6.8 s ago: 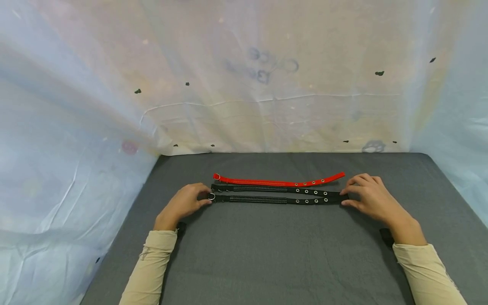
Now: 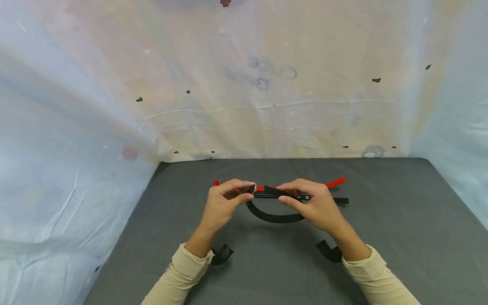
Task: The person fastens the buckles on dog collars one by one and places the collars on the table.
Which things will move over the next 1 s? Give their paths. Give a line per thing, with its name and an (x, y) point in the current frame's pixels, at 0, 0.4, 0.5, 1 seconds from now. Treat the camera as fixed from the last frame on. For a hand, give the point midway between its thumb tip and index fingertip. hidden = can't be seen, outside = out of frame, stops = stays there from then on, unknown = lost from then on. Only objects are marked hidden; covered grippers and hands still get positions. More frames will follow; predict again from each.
left hand: (251, 192) (254, 195) (255, 196) (258, 199)

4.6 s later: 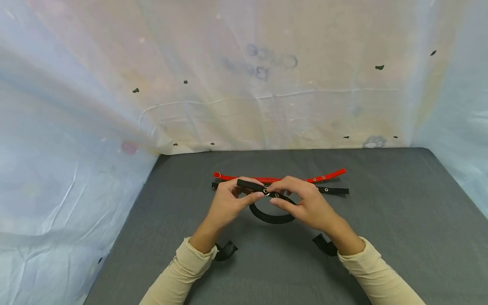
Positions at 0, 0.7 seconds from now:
right hand: (267, 200) (275, 193)

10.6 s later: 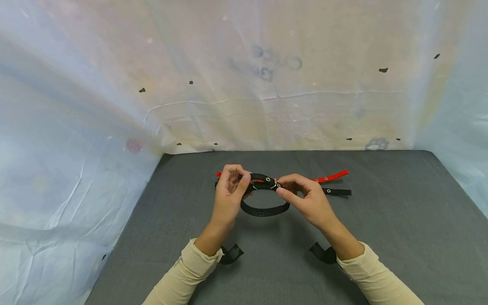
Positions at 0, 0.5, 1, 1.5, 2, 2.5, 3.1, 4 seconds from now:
black dog collar with silver buckle: (265, 212) (264, 210) (265, 206) (265, 201) (266, 204) (267, 209) (269, 214) (272, 220)
left hand: (244, 175) (249, 174) (249, 177) (247, 177) (256, 182) (256, 181) (266, 191) (270, 194)

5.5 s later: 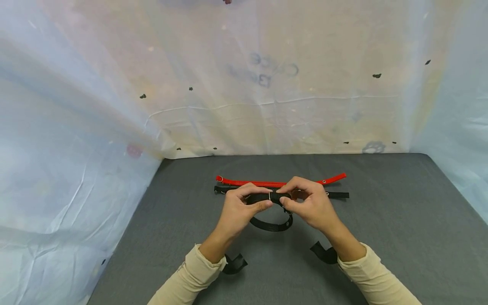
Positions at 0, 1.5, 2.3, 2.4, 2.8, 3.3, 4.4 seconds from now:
black dog collar with silver buckle: (271, 225) (267, 220) (268, 218) (268, 218) (267, 217) (270, 217) (271, 211)
left hand: (270, 199) (261, 188) (260, 186) (260, 187) (260, 187) (262, 190) (255, 184)
right hand: (277, 198) (277, 192) (272, 191) (272, 192) (270, 195) (271, 198) (282, 184)

